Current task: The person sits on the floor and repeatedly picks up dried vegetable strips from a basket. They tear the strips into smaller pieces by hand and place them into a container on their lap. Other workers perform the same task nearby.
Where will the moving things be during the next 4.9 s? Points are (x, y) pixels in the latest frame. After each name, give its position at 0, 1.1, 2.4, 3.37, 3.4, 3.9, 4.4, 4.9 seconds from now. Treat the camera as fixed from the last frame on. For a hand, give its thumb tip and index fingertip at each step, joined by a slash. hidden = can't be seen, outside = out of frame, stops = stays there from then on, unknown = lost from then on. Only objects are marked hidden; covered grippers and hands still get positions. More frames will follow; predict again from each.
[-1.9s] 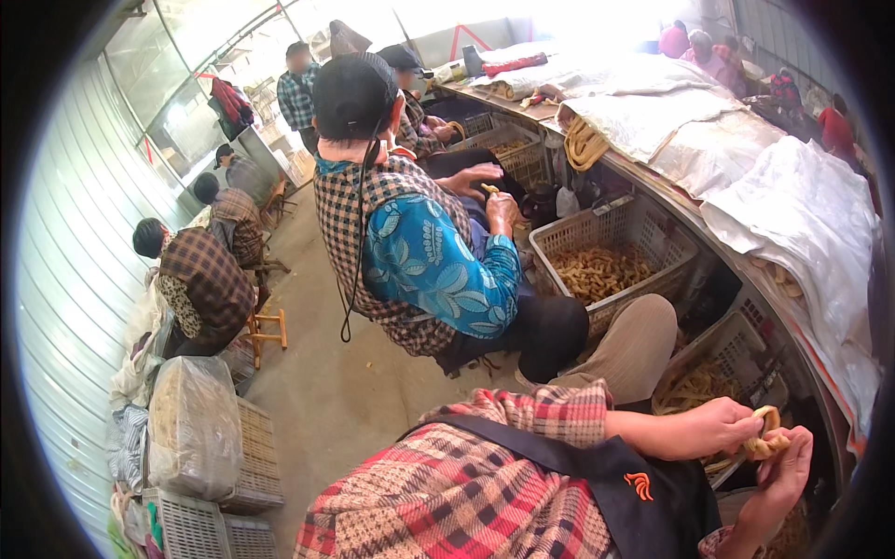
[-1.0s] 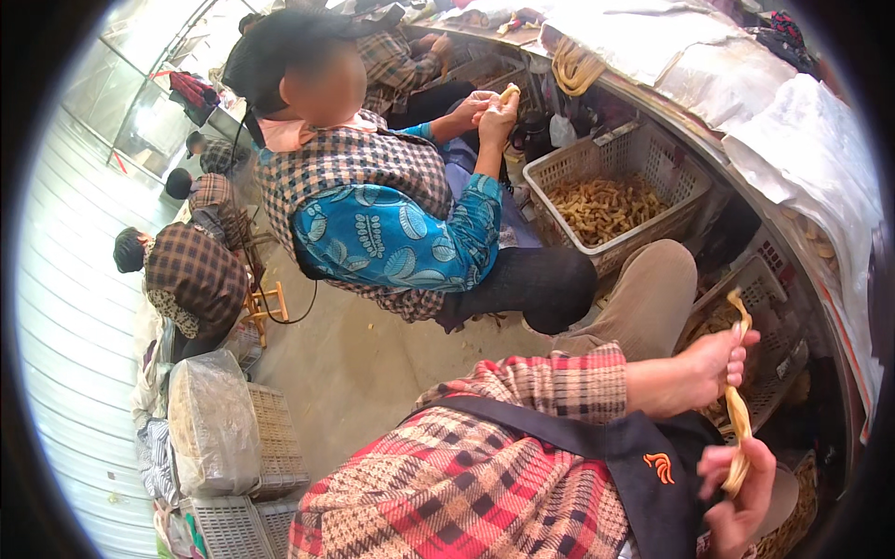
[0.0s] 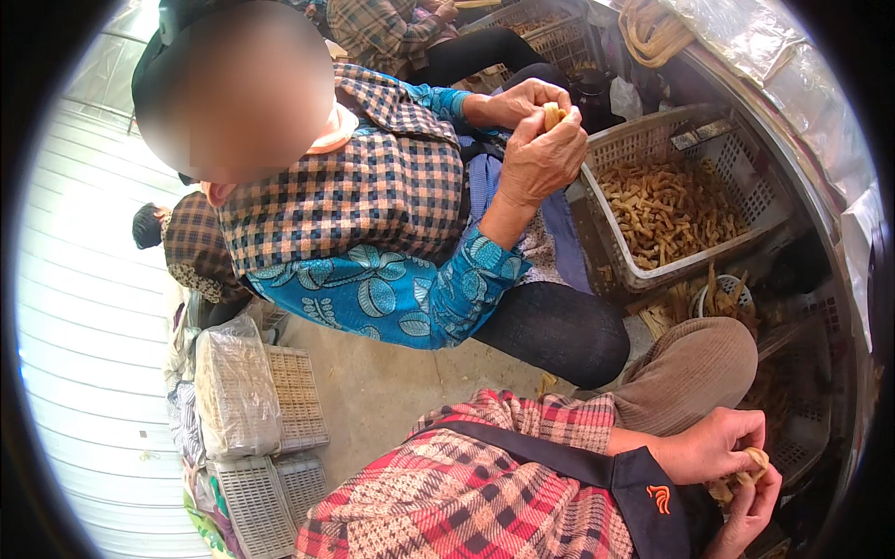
long pale yellow dried strip: (744, 471) outside outside outside outside outside outside outside
left hand: (756, 459)/(750, 449) outside outside outside outside outside outside outside
right hand: (747, 476)/(748, 465) outside outside outside outside outside outside outside

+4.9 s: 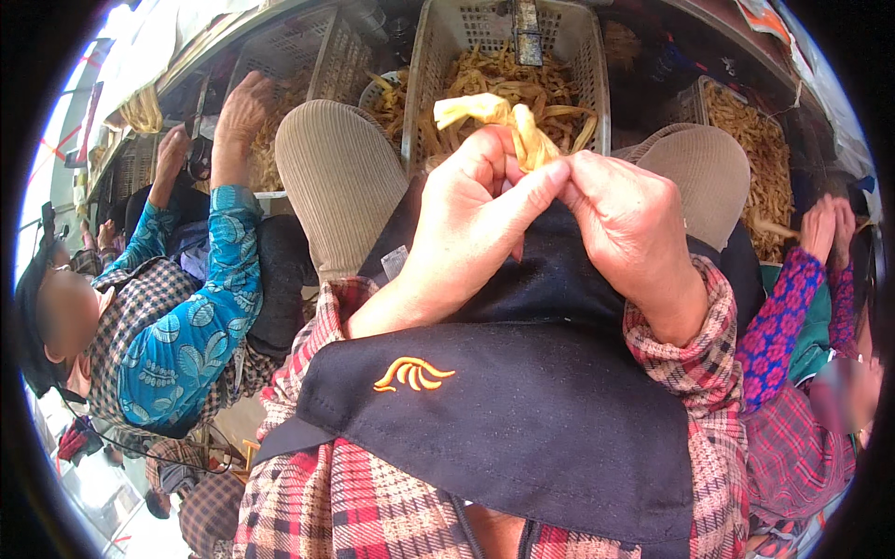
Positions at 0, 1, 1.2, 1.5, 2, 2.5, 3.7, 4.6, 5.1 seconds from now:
long pale yellow dried strip: (515, 129) (589, 76) (602, 63) (610, 44) (572, 18) outside (534, 15) hidden hidden
left hand: (556, 168)/(540, 174) (594, 103)/(570, 98) (567, 73)/(572, 102) (604, 53)/(599, 51) (554, 26)/(557, 41) outside/(484, 11) (511, 8)/(513, 16) (475, 31)/(460, 23) (558, 102)/(570, 87)
right hand: (558, 186)/(564, 181) (585, 45)/(582, 46) outside/(634, 25) outside/(593, 23) outside outside (587, 9)/(580, 16) (646, 2)/(646, 2) (590, 25)/(602, 36)

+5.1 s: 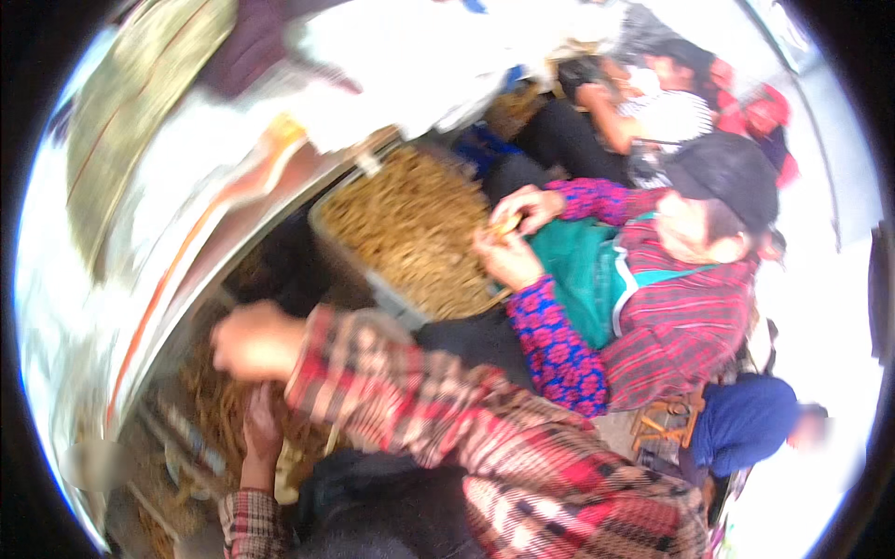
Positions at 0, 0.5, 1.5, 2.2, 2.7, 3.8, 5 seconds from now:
long pale yellow dried strip: hidden (298, 444) outside outside outside (333, 538) outside
left hand: (276, 404)/(268, 379) (307, 441)/(314, 442) (258, 552)/(257, 521) outside outside (320, 547)/(350, 550) outside/(179, 537)
right hand: (228, 364)/(242, 352) (257, 443)/(260, 412) outside outside outside (314, 476)/(288, 497) outside

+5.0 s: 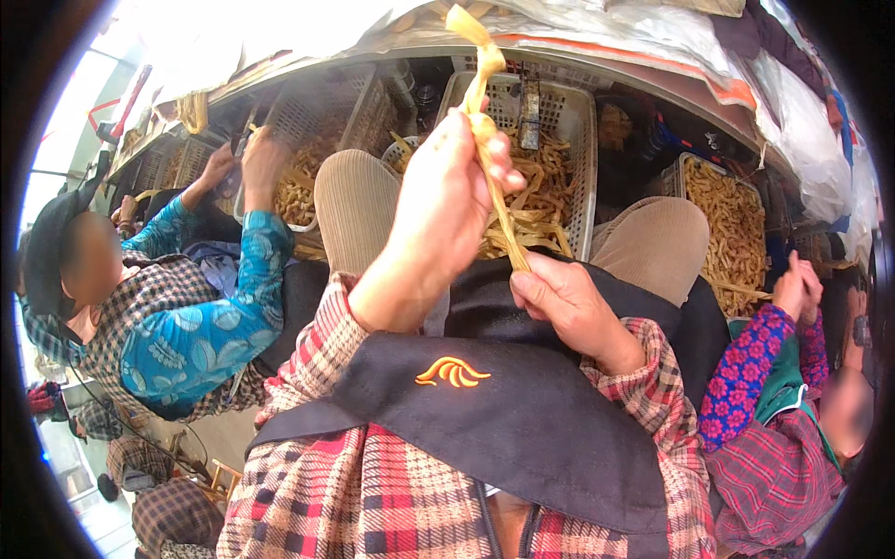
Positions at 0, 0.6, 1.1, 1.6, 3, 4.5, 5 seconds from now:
long pale yellow dried strip: (489, 161) (539, 130) (484, 117) (583, 146) (478, 112) (571, 186) (504, 111)
left hand: (453, 106)/(497, 102) (488, 115)/(494, 149) (461, 134)/(480, 141) (554, 131)/(569, 198) (450, 112)/(464, 134) (535, 176)/(536, 216) (463, 110)/(473, 127)
right hand: (514, 278)/(523, 300) (596, 102)/(598, 94) (586, 121)/(585, 117) (667, 141)/(626, 100) (592, 111)/(581, 121) (637, 134)/(633, 156) (568, 94)/(560, 109)

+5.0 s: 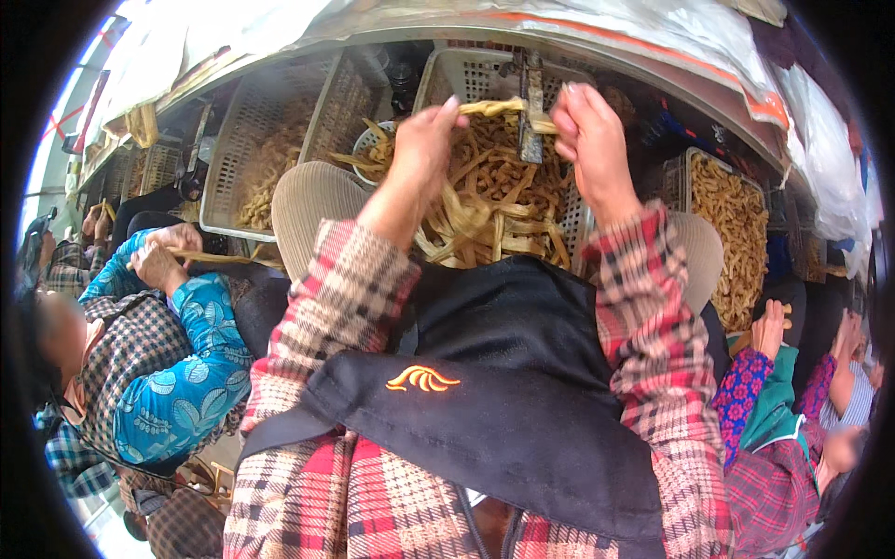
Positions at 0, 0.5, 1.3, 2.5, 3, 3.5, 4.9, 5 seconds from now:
long pale yellow dried strip: (489, 108) (504, 131) (543, 204) (484, 182) (541, 167) (496, 146) (538, 172) (526, 161)
left hand: (438, 105)/(451, 126) (533, 157)/(521, 176) (528, 231)/(530, 197) (466, 127)/(493, 172) (539, 210)/(518, 189) (431, 127)/(444, 162) (536, 215)/(522, 189) (535, 203)/(512, 188)
right hand: (572, 87)/(562, 107) (527, 245)/(507, 272) (566, 197)/(561, 181) (580, 209)/(513, 208) (542, 193)/(529, 164) (619, 107)/(598, 120) (551, 210)/(543, 171) (538, 203)/(536, 177)

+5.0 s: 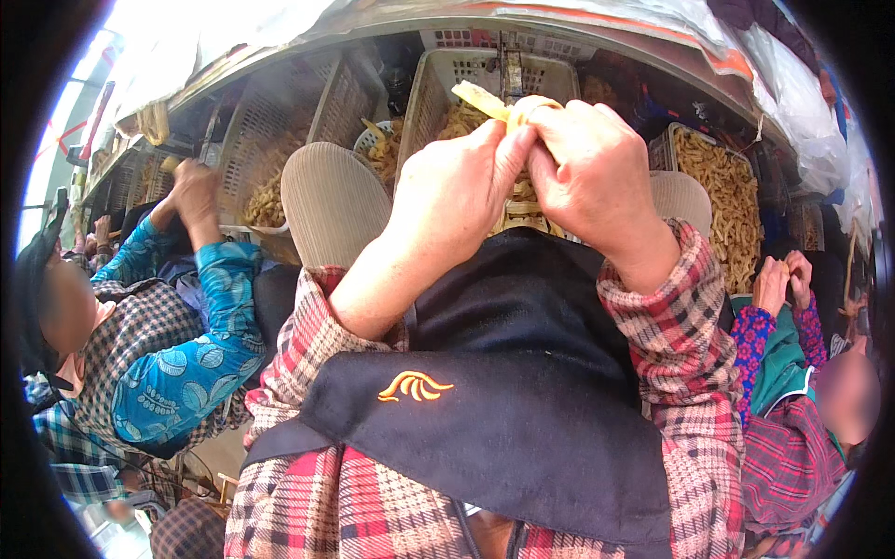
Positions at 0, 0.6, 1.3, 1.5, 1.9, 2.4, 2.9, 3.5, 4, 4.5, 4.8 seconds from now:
long pale yellow dried strip: (515, 112) (485, 72) (463, 60) (465, 67) (456, 96) (583, 156) (578, 168) (550, 121) (528, 122) (492, 68) (458, 101)
left hand: (526, 144)/(506, 142) (436, 74)/(443, 98) (482, 64)/(490, 68) (487, 71)/(490, 74) (461, 103)/(478, 120) (472, 107)/(484, 146) (568, 167)/(599, 215) (527, 134)/(533, 156) (483, 113)/(495, 128) (479, 69)/(476, 83) (462, 102)/(474, 102)
right hand: (527, 142)/(524, 122) (558, 44)/(546, 62) (518, 69)/(522, 69) (527, 69)/(531, 74) (609, 66)/(604, 68) (789, 249)/(673, 234) (634, 227)/(611, 116) (556, 137)/(548, 126) (593, 72)/(581, 103) (536, 34)/(526, 55) (561, 64)/(547, 68)

